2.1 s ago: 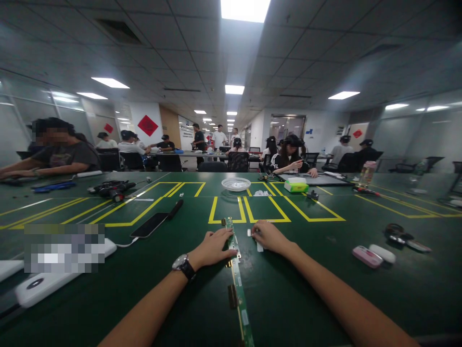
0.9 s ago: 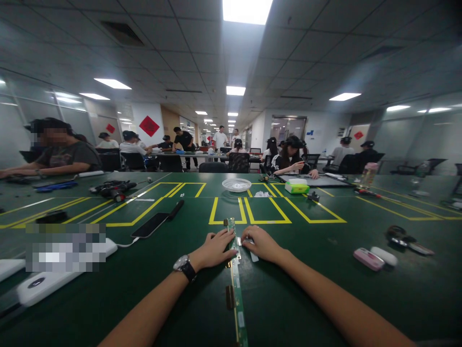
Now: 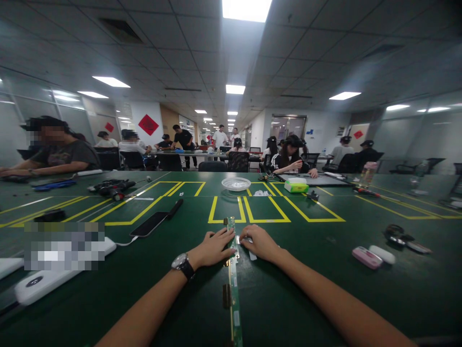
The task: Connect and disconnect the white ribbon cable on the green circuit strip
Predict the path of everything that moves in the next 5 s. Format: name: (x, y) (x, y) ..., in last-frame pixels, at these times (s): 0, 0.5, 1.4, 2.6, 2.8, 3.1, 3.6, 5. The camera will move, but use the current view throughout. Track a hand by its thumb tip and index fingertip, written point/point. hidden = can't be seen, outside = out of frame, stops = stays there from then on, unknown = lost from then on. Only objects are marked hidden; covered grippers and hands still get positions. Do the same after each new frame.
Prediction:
green circuit strip: (234, 278) (234, 278) hidden hidden (233, 278) hidden hidden (246, 253)
white ribbon cable: (251, 253) (252, 254) (252, 254) (251, 255) (252, 255) (251, 255) (252, 255) (263, 235)
right hand: (243, 242)/(241, 242) (242, 242)/(240, 243) (242, 243)/(239, 244) (240, 242)/(237, 243) (240, 242)/(237, 244) (240, 242)/(237, 244) (240, 242)/(237, 245) (259, 226)/(257, 227)

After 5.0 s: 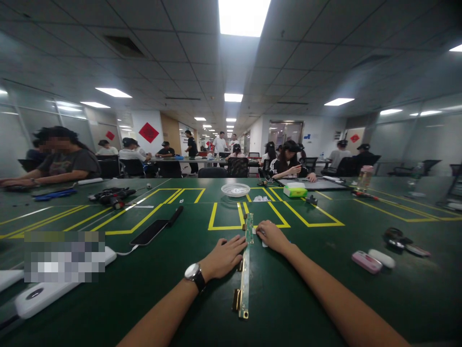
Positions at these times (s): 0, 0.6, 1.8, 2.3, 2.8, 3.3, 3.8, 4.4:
green circuit strip: (246, 260) (248, 260) (246, 274) (247, 274) (239, 276) (240, 277) (244, 283) (246, 283)
white ribbon cable: (263, 241) (272, 236) (298, 238) (298, 238) (283, 229) (261, 240) (262, 253) (260, 258)
left hand: (243, 256)/(251, 242) (244, 256)/(251, 243) (245, 256)/(246, 241) (245, 258)/(247, 244) (243, 257)/(241, 249) (239, 254)/(242, 245) (244, 259)/(246, 249) (244, 261)/(246, 247)
right hand: (258, 232)/(257, 233) (273, 229)/(271, 229) (256, 236)/(250, 229) (262, 232)/(257, 227) (263, 236)/(261, 235) (266, 240)/(259, 237) (252, 246)/(246, 240) (250, 249)/(249, 245)

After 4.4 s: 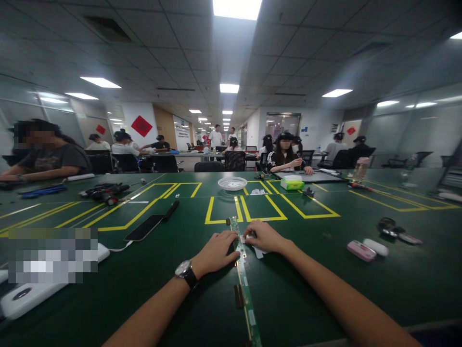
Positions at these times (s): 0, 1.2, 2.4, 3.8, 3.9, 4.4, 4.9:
green circuit strip: (243, 276) (245, 276) (241, 269) (288, 212) (288, 212) (272, 216) (234, 268)
white ribbon cable: (257, 251) (260, 251) (262, 254) (300, 225) stops
left hand: (241, 254)/(243, 240) (243, 255)/(244, 238) (241, 245)/(241, 224) (240, 246)/(242, 232) (240, 247)/(242, 232) (240, 244)/(243, 232) (239, 248)/(241, 231)
right hand: (247, 242)/(246, 238) (245, 242)/(243, 238) (247, 240)/(240, 242) (295, 217)/(291, 215) (295, 217)/(290, 215) (281, 218)/(275, 216) (245, 243)/(235, 244)

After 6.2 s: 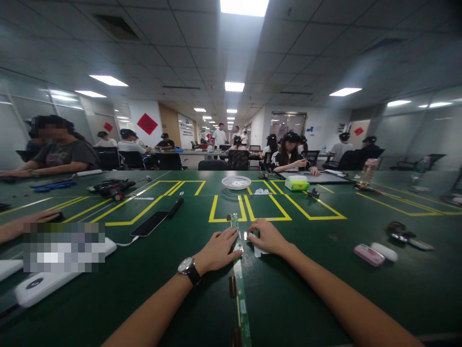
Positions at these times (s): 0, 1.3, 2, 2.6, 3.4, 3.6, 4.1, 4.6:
green circuit strip: (239, 274) (238, 276) (238, 276) (237, 268) (283, 215) (281, 213) (281, 212) (281, 209)
white ribbon cable: (257, 248) (259, 249) (261, 251) (264, 252) (303, 227) stops
left hand: (242, 251)/(240, 233) (245, 254)/(244, 234) (244, 254)/(245, 234) (244, 247)/(243, 229) (237, 234)/(236, 223) (238, 236)/(237, 222) (240, 238)/(239, 223) (243, 243)/(243, 228)
right hand: (249, 236)/(248, 233) (245, 238)/(244, 236) (245, 239)/(243, 238) (246, 237)/(239, 235) (300, 217)/(295, 218) (299, 216)/(293, 215) (293, 217)/(290, 215) (292, 217)/(288, 213)

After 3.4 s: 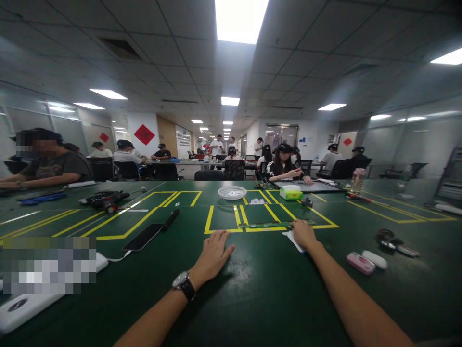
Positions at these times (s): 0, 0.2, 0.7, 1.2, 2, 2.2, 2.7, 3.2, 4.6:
green circuit strip: (279, 225) (276, 223) (277, 222) (276, 219) (250, 239) (238, 265) (232, 281) (232, 282) (235, 286)
white ribbon cable: (293, 239) (293, 239) (293, 239) (293, 239) (293, 239) (293, 239) (293, 239) (278, 243) (252, 250)
left hand: (233, 246)/(232, 234) (234, 247)/(232, 233) (236, 249)/(235, 234) (239, 255)/(238, 239) (238, 249)/(240, 238) (236, 251)/(237, 236) (236, 258)/(234, 243) (236, 258)/(233, 247) (238, 262)/(239, 247)
right hand: (295, 227)/(290, 227) (293, 225)/(288, 224) (288, 226)/(285, 225) (287, 227)/(284, 222) (267, 235)/(261, 231) (253, 246)/(243, 243) (268, 228)/(267, 226) (274, 231)/(275, 233) (248, 248)/(244, 243)

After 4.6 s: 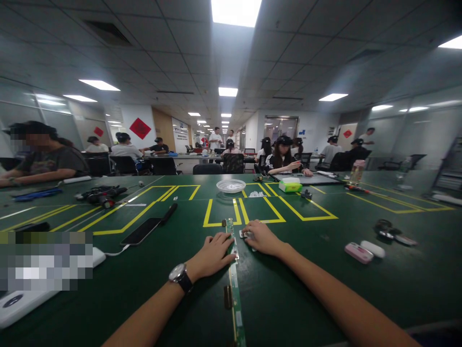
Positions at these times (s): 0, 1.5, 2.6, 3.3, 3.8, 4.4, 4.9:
green circuit strip: (234, 278) (234, 277) (234, 279) (233, 277) (233, 275) (233, 273) (238, 243)
white ribbon cable: (250, 244) (251, 253) (251, 251) (251, 251) (251, 252) (251, 249) (281, 226)
right hand: (247, 240)/(243, 235) (242, 241)/(237, 239) (247, 242)/(244, 239) (247, 241)/(244, 240) (247, 241)/(244, 240) (248, 239)/(241, 235) (262, 228)/(256, 226)

